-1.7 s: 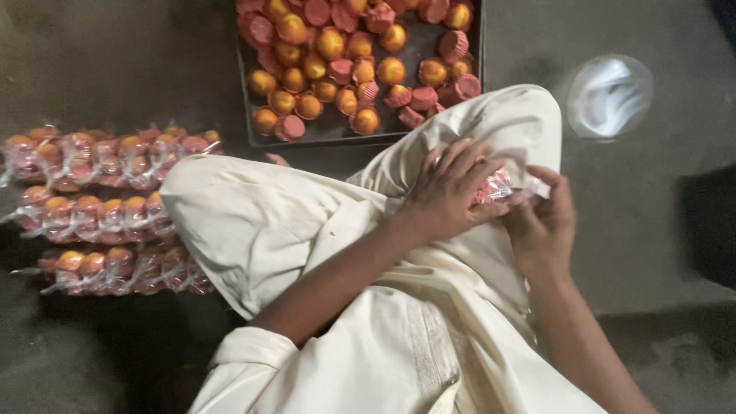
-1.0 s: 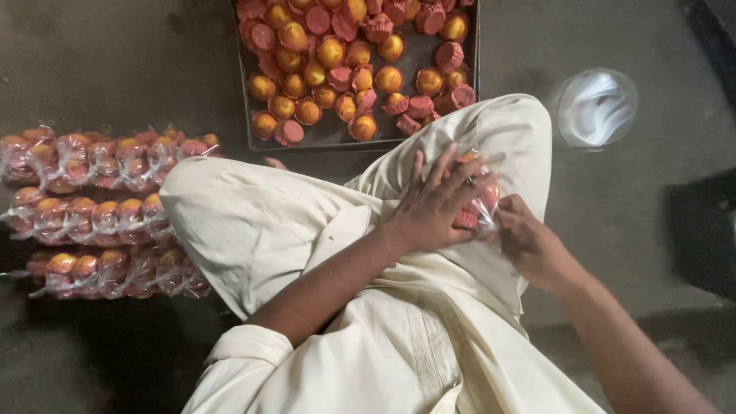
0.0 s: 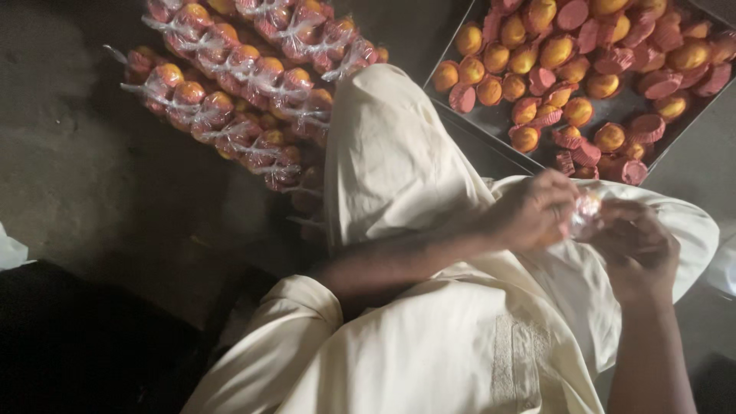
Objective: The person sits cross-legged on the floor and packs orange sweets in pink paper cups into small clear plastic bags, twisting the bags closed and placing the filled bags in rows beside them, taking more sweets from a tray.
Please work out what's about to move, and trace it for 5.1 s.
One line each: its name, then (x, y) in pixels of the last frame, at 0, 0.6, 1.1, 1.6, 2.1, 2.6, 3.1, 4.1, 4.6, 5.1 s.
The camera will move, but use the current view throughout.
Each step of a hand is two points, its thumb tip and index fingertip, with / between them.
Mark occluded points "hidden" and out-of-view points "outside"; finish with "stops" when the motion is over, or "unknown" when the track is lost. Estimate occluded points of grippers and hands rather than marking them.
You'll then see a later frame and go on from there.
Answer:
clear plastic bag of sweets: (578, 215) (287, 30) (237, 36) stops
small clear plastic bag: hidden hidden hidden outside (674, 228) (550, 181) (523, 182) (540, 91) (562, 63) (577, 82)
handful of orange sweets in pink cups: hidden hidden hidden hidden hidden hidden (592, 157) (581, 143) (584, 113) (588, 114)
left hand: (565, 217)/(567, 206) (242, 13)/(252, 9) (355, 42)/(343, 26) (465, 158)/(458, 142) (536, 209)/(565, 149) (514, 147)/(514, 149) (522, 169)/(516, 164) (530, 98)/(544, 45) (526, 125)/(538, 84) (527, 99)/(542, 64)
right hand: (595, 241)/(607, 221) (594, 226)/(595, 226) (586, 219)/(594, 212) (724, 274)/outside (604, 223)/(610, 219) (606, 207)/(626, 196) (532, 208)/(541, 210) (556, 151)/(567, 139) (547, 117)/(581, 119) (555, 120)/(584, 114)

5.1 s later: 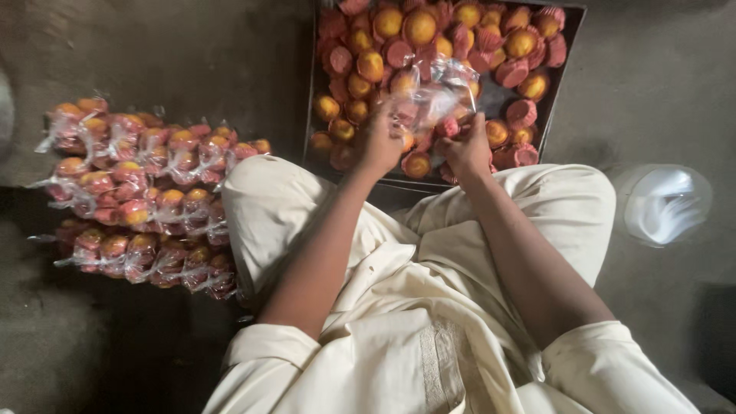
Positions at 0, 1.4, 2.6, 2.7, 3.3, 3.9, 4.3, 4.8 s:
small clear plastic bag: (435, 98) (399, 139) (419, 196) (426, 218) (460, 185) (435, 174) (395, 142) (387, 120)
handful of orange sweets in pink cups: (449, 129) (437, 196) (434, 239) (442, 248) hidden hidden (380, 145) (370, 123)
left hand: (401, 129)/(398, 95) (418, 180)/(426, 166) (413, 204)/(434, 175) (413, 202)/(439, 178) (463, 177)/(480, 168) (425, 189)/(436, 175) (361, 148)/(376, 115) (347, 131)/(355, 92)
right hand: (432, 138)/(455, 122) (432, 198)/(458, 180) (437, 241)/(422, 213) (447, 242)/(428, 211) (422, 184)/(409, 174) (408, 194)/(404, 180) (482, 129)/(482, 119) (472, 155)/(478, 138)

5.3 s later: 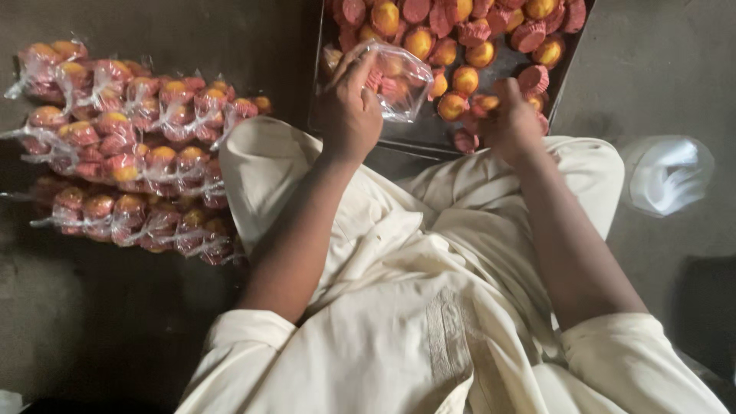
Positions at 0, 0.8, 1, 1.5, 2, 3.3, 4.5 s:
small clear plastic bag: (393, 83) (393, 127) (408, 144) (489, 150) (538, 222) (436, 237) (538, 216)
handful of orange sweets in pink cups: (386, 85) (388, 127) (403, 147) hidden hidden hidden hidden
handful of orange sweets in pink cups: (483, 110) (486, 99) (497, 116) hidden hidden hidden hidden
left hand: (361, 85)/(372, 47) (362, 131)/(375, 92) (377, 147)/(393, 108) (473, 174)/(506, 156) (620, 299)/(639, 298) (423, 247)/(421, 254) (546, 259)/(588, 213)
right hand: (474, 121)/(488, 94) (457, 119)/(490, 70) (464, 141)/(513, 99) (466, 179)/(462, 163) (543, 241)/(540, 208) (467, 270)/(461, 254) (565, 256)/(569, 241)

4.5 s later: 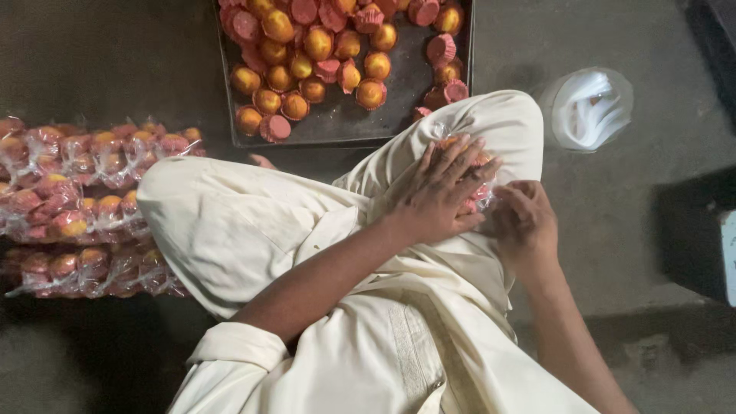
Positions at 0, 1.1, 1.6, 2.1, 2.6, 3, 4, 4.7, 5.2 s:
small clear plastic bag: (471, 178) (190, 136) (79, 202) stops
small clear plastic bag: hidden hidden hidden (610, 103) (627, 108) (360, 145) (287, 134) (337, 158) (341, 157)
left hand: (483, 218)/(503, 163) (147, 179)/(147, 169) (78, 157)/(43, 148) (324, 182)/(320, 167) (332, 179)/(328, 165) (368, 182)/(363, 157) (261, 109)/(275, 92) (334, 149)/(343, 141) (345, 142)/(345, 134)
right hand: (504, 210)/(501, 195) (480, 149)/(481, 147) (449, 145)/(452, 146) (555, 147)/(580, 127) (599, 125)/(604, 146) (369, 186)/(378, 188) (312, 143)/(323, 138) (337, 143)/(330, 137) (354, 156)/(350, 140)

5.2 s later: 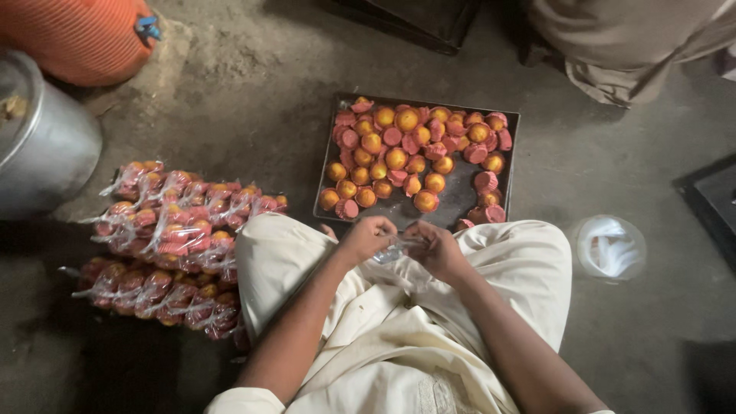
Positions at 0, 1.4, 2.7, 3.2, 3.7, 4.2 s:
small clear plastic bag: (393, 250) (389, 226) (339, 167) (347, 167) (386, 178) (398, 180)
handful of orange sweets in pink cups: (429, 193) (429, 193) (425, 192) (415, 210) (412, 222) (410, 226)
left hand: (398, 239)/(399, 233) (367, 211)/(361, 197) (366, 205)/(337, 171) (379, 208)/(365, 186) (396, 217)/(399, 202) (395, 212)/(401, 203)
right hand: (405, 251)/(405, 237) (418, 238)/(426, 240) (409, 211)/(426, 173) (409, 220)/(412, 197) (404, 239)/(417, 200) (414, 251)/(428, 210)

